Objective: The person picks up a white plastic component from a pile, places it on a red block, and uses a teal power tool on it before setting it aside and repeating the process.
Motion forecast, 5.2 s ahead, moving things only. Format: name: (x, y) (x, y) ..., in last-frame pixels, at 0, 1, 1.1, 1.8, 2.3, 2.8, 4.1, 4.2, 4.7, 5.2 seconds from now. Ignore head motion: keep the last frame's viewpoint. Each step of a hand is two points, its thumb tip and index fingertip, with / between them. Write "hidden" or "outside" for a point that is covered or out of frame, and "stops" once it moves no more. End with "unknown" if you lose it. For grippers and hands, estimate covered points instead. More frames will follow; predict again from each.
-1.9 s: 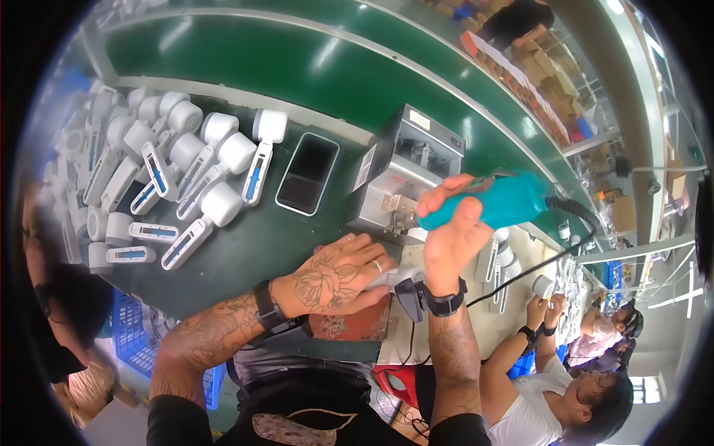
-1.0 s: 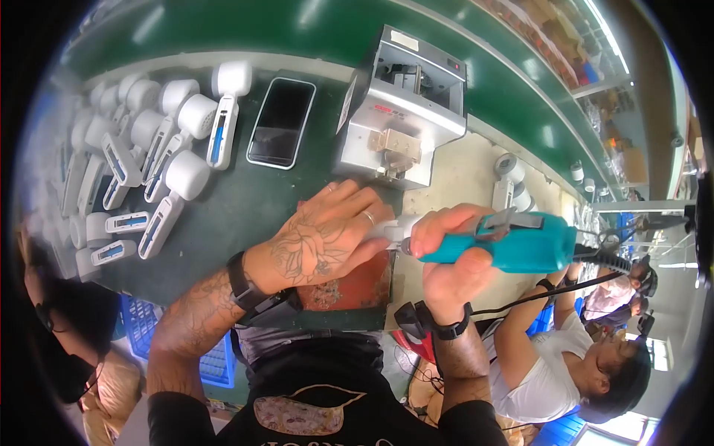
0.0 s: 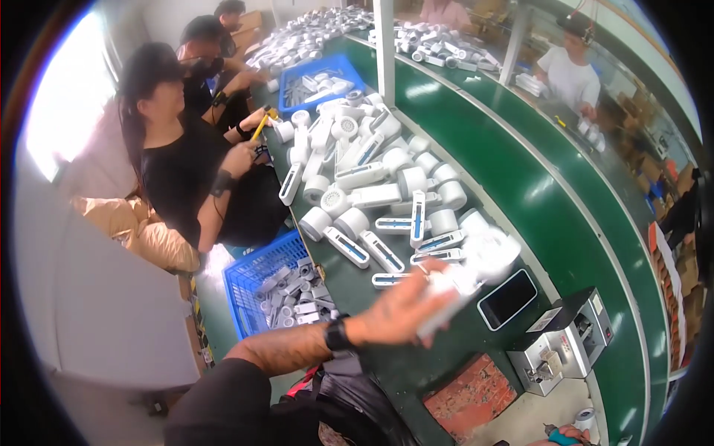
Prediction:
teal electric screwdriver: (563, 437) hidden hidden hidden outside outside (602, 385) (600, 385) (578, 424) (573, 422)
white plastic handheld fan body: (466, 281) (355, 112) hidden hidden hidden hidden hidden hidden hidden hidden
white plastic handheld fan body: hidden hidden hidden hidden (578, 434) (573, 428) (501, 408) stops
left hand: (448, 291)/(452, 280) (356, 100)/(329, 99) (355, 92)/(327, 81) (559, 430)/(589, 403) (563, 445)/(565, 432) (563, 438)/(569, 421) (487, 415)/(511, 402) stops
right hand: outside/(571, 444) (574, 443)/(573, 434) (574, 443)/(576, 428) outside outside outside (593, 372)/(584, 359) (589, 373)/(581, 361) (572, 421)/(566, 398) (564, 415)/(554, 403)

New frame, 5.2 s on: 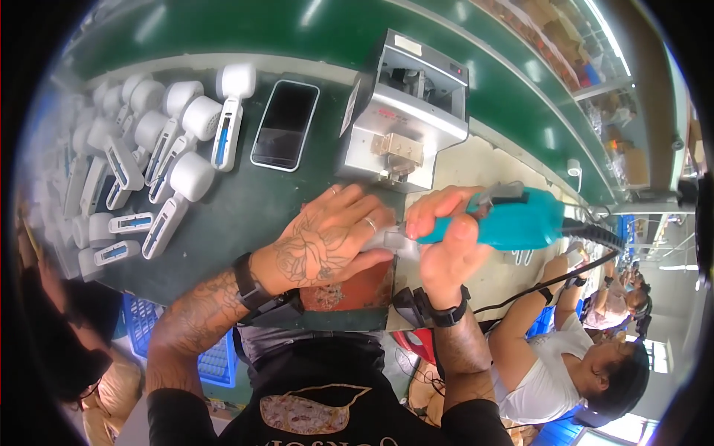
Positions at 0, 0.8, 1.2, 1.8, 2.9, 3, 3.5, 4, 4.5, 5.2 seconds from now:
teal electric screwdriver: (498, 220) (528, 244) (509, 257) (505, 247) (515, 236) (512, 234) (507, 232) (484, 231) (507, 351) (512, 315)
white plastic handheld fan body: (389, 240) (393, 234) (393, 237) (381, 246) (50, 182) (45, 191) (49, 152) hidden hidden hidden
white plastic handheld fan body: hidden hidden hidden hidden hidden hidden hidden hidden (500, 218) (470, 250)
left hand: (381, 255)/(386, 223) (378, 251)/(386, 223) (377, 249)/(385, 223) (372, 260)/(394, 230) (67, 213)/(58, 198) (58, 210)/(50, 197) (50, 150)/(42, 148) (148, 67)/(164, 53) (500, 220)/(486, 212) (463, 259)/(466, 236)
right hand: (471, 224)/(443, 205) (512, 252)/(470, 203) (494, 274)/(458, 217) (483, 249)/(461, 230) (517, 233)/(503, 200) (512, 231)/(498, 199) (501, 225)/(491, 195) (463, 233)/(474, 206) (475, 354)/(488, 319) (502, 323)/(493, 285)

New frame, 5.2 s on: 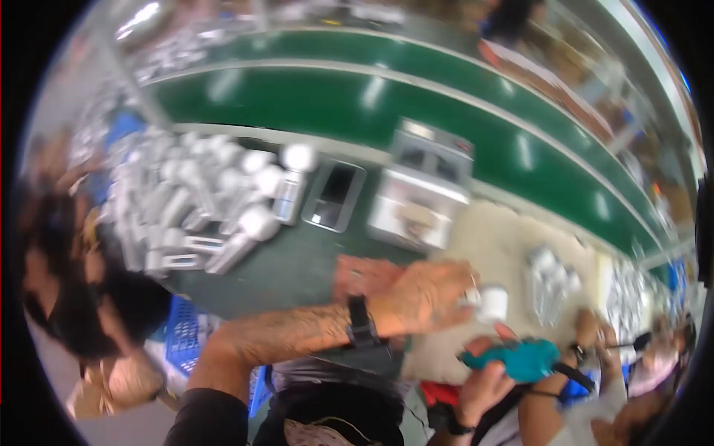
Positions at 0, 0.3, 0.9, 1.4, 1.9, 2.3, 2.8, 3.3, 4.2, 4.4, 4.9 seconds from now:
teal electric screwdriver: (513, 359) (507, 341) (505, 283) (497, 223) (471, 197) (483, 247) (470, 254) (468, 229) (472, 283) (466, 284) (477, 273)
white plastic handheld fan body: (473, 299) (391, 299) (390, 302) (376, 279) (386, 275) (385, 274) stops
left hand: (468, 307)/(469, 285) (409, 308)/(409, 287) (418, 309)/(417, 284) (389, 303)/(399, 273) (393, 302)/(403, 272) (392, 300)/(400, 271) (391, 302)/(398, 275) (392, 298)/(398, 271) (388, 293)/(401, 268) (386, 296)/(401, 272) (383, 291)/(397, 269)
right hand: (498, 363)/(498, 332) (516, 347)/(488, 320) (567, 290)/(510, 261) (488, 224)/(464, 193) (435, 190)/(428, 189) (459, 252)/(448, 230) (447, 259)/(440, 244) (437, 230)/(429, 224) (454, 291)/(444, 256) (446, 288)/(438, 262) (449, 274)/(442, 258)

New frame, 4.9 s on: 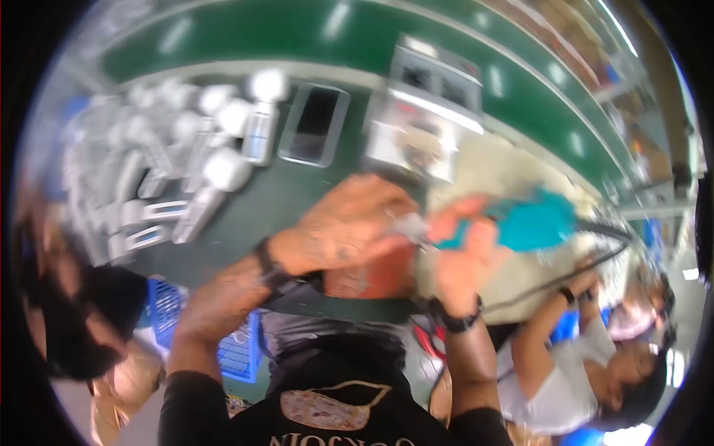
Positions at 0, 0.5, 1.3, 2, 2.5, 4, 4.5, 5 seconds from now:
teal electric screwdriver: (513, 224) (569, 234) (550, 246) (537, 324) (542, 262) (524, 197) (534, 186) (510, 142)
white plastic handheld fan body: (407, 226) (261, 143) (241, 125) (170, 135) stops
white plastic handheld fan body: hidden hidden hidden (536, 211) (467, 229) (419, 229) stops
left hand: (396, 238)/(412, 213) (242, 195)/(231, 152) (244, 126)/(252, 105) (541, 218)/(528, 201) (454, 240)/(458, 225) (413, 244)/(423, 212) (411, 248)/(419, 214) (408, 248)/(421, 215)
right hand: (487, 226)/(469, 202) (571, 216)/(557, 199) (540, 231)/(534, 211) (519, 327)/(516, 295) (523, 262)/(513, 241) (498, 197)/(472, 177) (496, 168)/(472, 166) (480, 129)/(460, 134)

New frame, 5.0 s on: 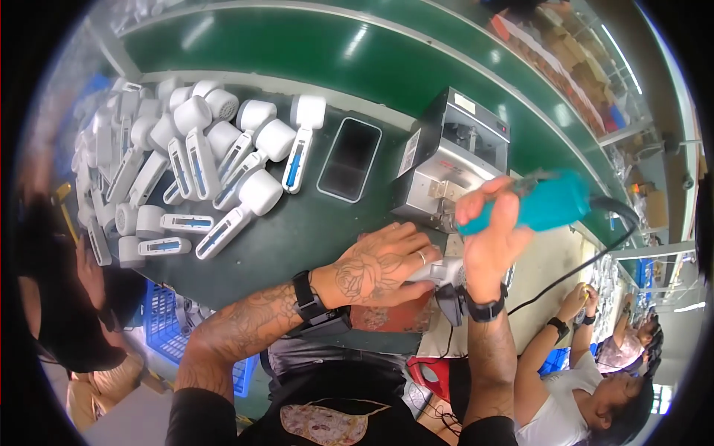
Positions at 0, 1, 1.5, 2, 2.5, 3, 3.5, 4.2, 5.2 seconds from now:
teal electric screwdriver: (530, 205) (530, 288) (523, 282) (563, 280) (548, 277) (545, 322) (533, 354) (536, 327) (530, 202)
white plastic handheld fan body: (437, 271) (442, 268) (436, 268) (329, 199) (96, 134) hidden hidden hidden hidden
white plastic handheld fan body: hidden (480, 238) (480, 238) (480, 238) (480, 238) (480, 238) (475, 234) (439, 275) (427, 271)
left hand: (423, 285)/(438, 257) (427, 280)/(431, 263) (425, 277)/(432, 253) (319, 234)/(303, 197) (105, 138)/(94, 135) (393, 218)/(407, 196) (488, 270)/(493, 252) (429, 284)/(444, 262) (425, 285)/(431, 257)
right hand: (509, 193)/(488, 191) (522, 292)/(495, 273) (518, 291)/(492, 265) (572, 267)/(558, 249) (549, 269)/(534, 247) (540, 317)/(528, 290) (517, 362)/(514, 325) (537, 343)/(513, 292) (509, 202)/(481, 187)

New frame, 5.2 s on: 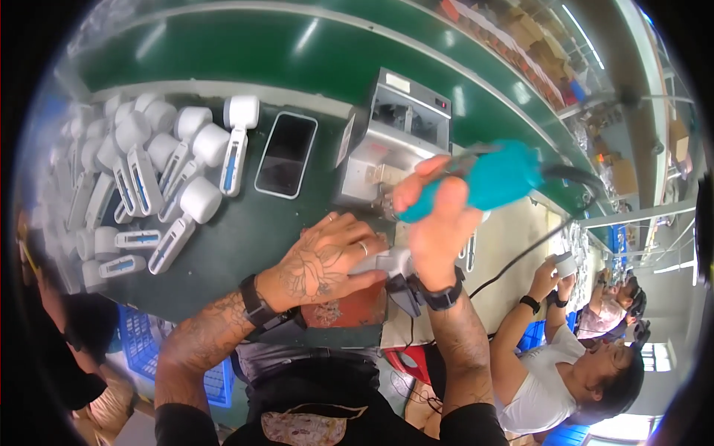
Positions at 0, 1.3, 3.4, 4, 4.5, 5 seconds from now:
teal electric screwdriver: (477, 182) (478, 172) (494, 250) (474, 244) (463, 245) (496, 332)
white plastic handheld fan body: (379, 263) (384, 261) (95, 196) (74, 150) hidden hidden
left hand: (378, 278)/(381, 248) (373, 273)/(382, 251) (110, 227)/(99, 206) (79, 151)/(67, 144) (141, 119)/(144, 109) (459, 224)/(435, 210)
right hand: (452, 184)/(424, 171) (460, 163)/(433, 157) (483, 244)/(471, 223) (468, 244)/(454, 219) (450, 251)/(444, 222) (478, 340)/(471, 302)

